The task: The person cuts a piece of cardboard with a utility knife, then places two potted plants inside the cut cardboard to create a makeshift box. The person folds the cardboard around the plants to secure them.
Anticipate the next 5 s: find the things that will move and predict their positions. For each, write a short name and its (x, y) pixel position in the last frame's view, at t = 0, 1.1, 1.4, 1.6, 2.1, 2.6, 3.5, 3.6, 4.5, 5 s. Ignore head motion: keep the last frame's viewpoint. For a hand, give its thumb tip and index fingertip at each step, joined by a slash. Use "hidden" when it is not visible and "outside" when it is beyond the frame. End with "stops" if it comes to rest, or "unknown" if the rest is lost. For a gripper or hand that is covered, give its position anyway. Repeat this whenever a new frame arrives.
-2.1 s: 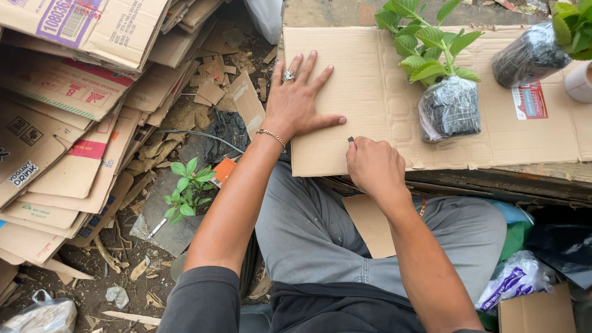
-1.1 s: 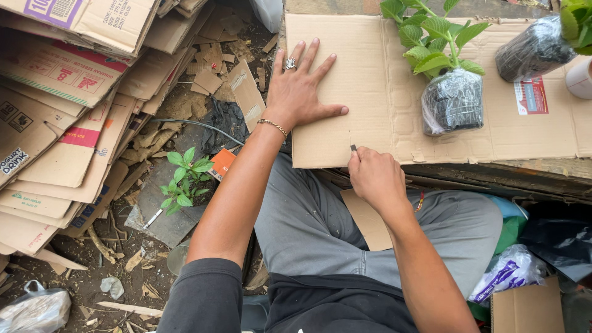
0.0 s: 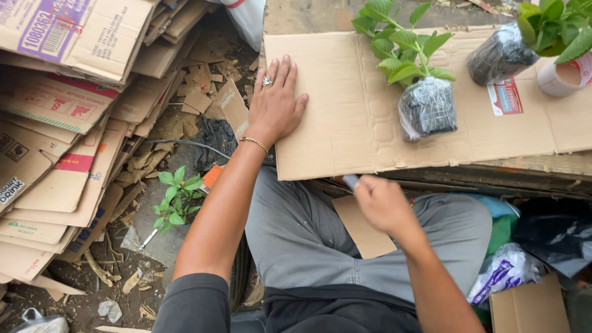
utility knife blade: (352, 182) (327, 76) (328, 76) (327, 76) (326, 74) (325, 74) (325, 69) (327, 68) (331, 88) (332, 97)
right hand: (358, 184)/(365, 194) (325, 82)/(331, 88) (325, 83)/(331, 89) (324, 82)/(331, 88) (324, 81)/(331, 87) (322, 83)/(330, 87) (329, 69)/(341, 75) (331, 69)/(342, 76) (334, 92)/(341, 99) (334, 99)/(342, 105)

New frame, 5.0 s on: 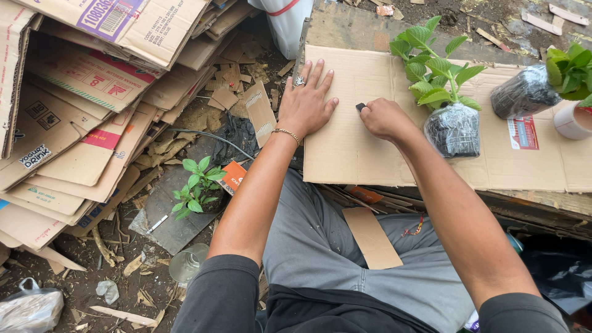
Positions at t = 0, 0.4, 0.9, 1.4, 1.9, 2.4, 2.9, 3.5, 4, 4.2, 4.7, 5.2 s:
long flat cardboard sheet: (466, 122) (470, 122) (470, 123) (471, 124) (474, 123) (479, 125) (472, 119) (473, 116) (472, 119) (470, 120) (473, 123) (476, 125)
utility knife blade: (362, 108) (366, 119) (365, 135) (367, 147) (367, 164) (373, 112) (366, 55) (364, 52) (367, 65) (368, 71) (370, 82) (370, 87)
right hand: (365, 111)/(370, 117) (368, 123)/(373, 130) (370, 139)/(375, 147) (371, 150)/(376, 159) (370, 166)/(375, 176) (377, 115)/(380, 125) (368, 59)/(372, 66) (364, 55)/(370, 62) (366, 67)/(373, 76) (370, 76)/(378, 83) (371, 83)/(376, 90) (372, 88)/(375, 98)

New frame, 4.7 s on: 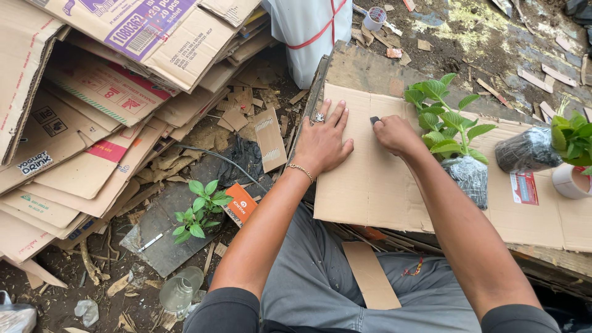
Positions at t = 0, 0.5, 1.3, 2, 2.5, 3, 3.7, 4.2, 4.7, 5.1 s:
utility knife blade: (376, 121) (376, 127) (373, 98) (375, 98) (375, 95) (374, 93) (373, 112) (371, 130) (372, 143) (370, 177)
left hand: (350, 141)/(343, 108) (350, 142)/(344, 108) (349, 141)/(343, 108) (349, 141)/(344, 109) (347, 141)/(341, 109) (348, 142)/(342, 109) (351, 140)/(359, 118) stops
right hand: (377, 123)/(380, 129) (378, 128)/(379, 137) (374, 102)/(378, 108) (378, 99)/(384, 105) (377, 94)/(378, 101) (375, 97)/(380, 105) (376, 114)/(379, 122) (374, 133)/(376, 141) (374, 146)/(375, 154) (373, 182)/(376, 190)

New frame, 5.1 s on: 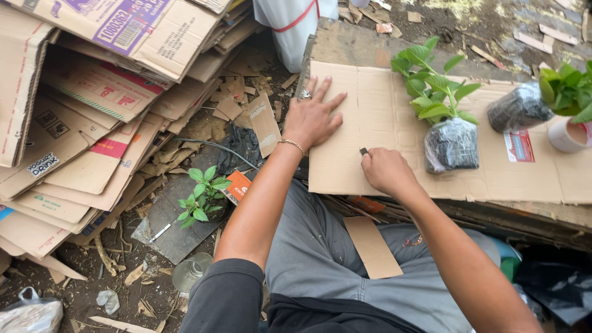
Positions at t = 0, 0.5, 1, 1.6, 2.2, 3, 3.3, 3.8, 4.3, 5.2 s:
long flat cardboard sheet: (464, 139) (470, 140) (486, 139) (480, 140) (480, 140) (470, 144) (478, 141) (480, 143) (483, 143) (492, 137)
utility knife blade: (364, 152) (425, 162) (489, 173) (480, 179) (480, 179) (480, 179) (480, 179) (480, 179) (478, 176) (475, 175)
left hand: (338, 115)/(344, 91) (341, 118)/(346, 95) (330, 115)/(318, 92) (327, 129)/(325, 117) (339, 133)/(328, 96) (389, 129)/(378, 90) (368, 128)/(360, 89) (316, 165)/(291, 160) (319, 170)/(318, 182) (331, 90)/(319, 87)
right hand: (367, 156)/(372, 164) (363, 220)/(364, 226) (488, 177)/(496, 182) (391, 120)/(387, 110) (361, 113)/(365, 99) (354, 120)/(364, 100) (366, 117)/(363, 107) (425, 206)/(424, 200) (474, 192)/(483, 189) (475, 190)/(483, 191)

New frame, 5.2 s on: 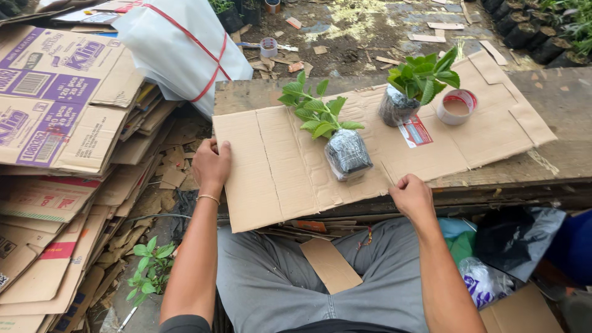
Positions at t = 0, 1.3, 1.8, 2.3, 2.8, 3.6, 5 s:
long flat cardboard sheet: (379, 141) (368, 141) (360, 141) (360, 143) (361, 144) (353, 136) (353, 137)
utility knife blade: (388, 176) (254, 159) (218, 102) (218, 107) (215, 109) (216, 96) (215, 104)
left hand: (228, 144)/(220, 143) (205, 110)/(208, 122) (204, 113)/(209, 126) (207, 112)/(210, 125) (206, 113)/(208, 124) (205, 99)/(206, 110) (211, 102)/(208, 111)
right hand: (394, 189)/(402, 187) (263, 162)/(270, 177) (221, 108)/(228, 118) (220, 120)/(229, 126) (217, 124)/(225, 129) (223, 92)/(233, 105) (220, 104)/(228, 115)

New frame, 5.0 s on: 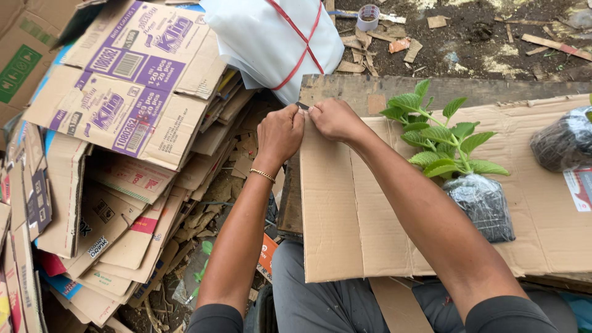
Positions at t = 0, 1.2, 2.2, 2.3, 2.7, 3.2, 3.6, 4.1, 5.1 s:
utility knife blade: (304, 107) (316, 153) (316, 164) (313, 165) (313, 162) (313, 165) (317, 188) stops
left hand: (302, 111)/(297, 119) (305, 109)/(299, 115) (332, 117)/(308, 122) (336, 118)/(312, 123) (337, 112)/(318, 123) (337, 111)/(316, 123) (339, 113)/(317, 124) (327, 135)/(312, 128) (326, 133)/(312, 128)
right hand: (311, 109)/(317, 120) (320, 154)/(332, 169) (317, 167)/(331, 181) (315, 166)/(326, 179) (313, 155)/(321, 167) (312, 168)/(322, 176) (320, 193)/(337, 206) (311, 170)/(320, 181) (313, 186)/(324, 197)

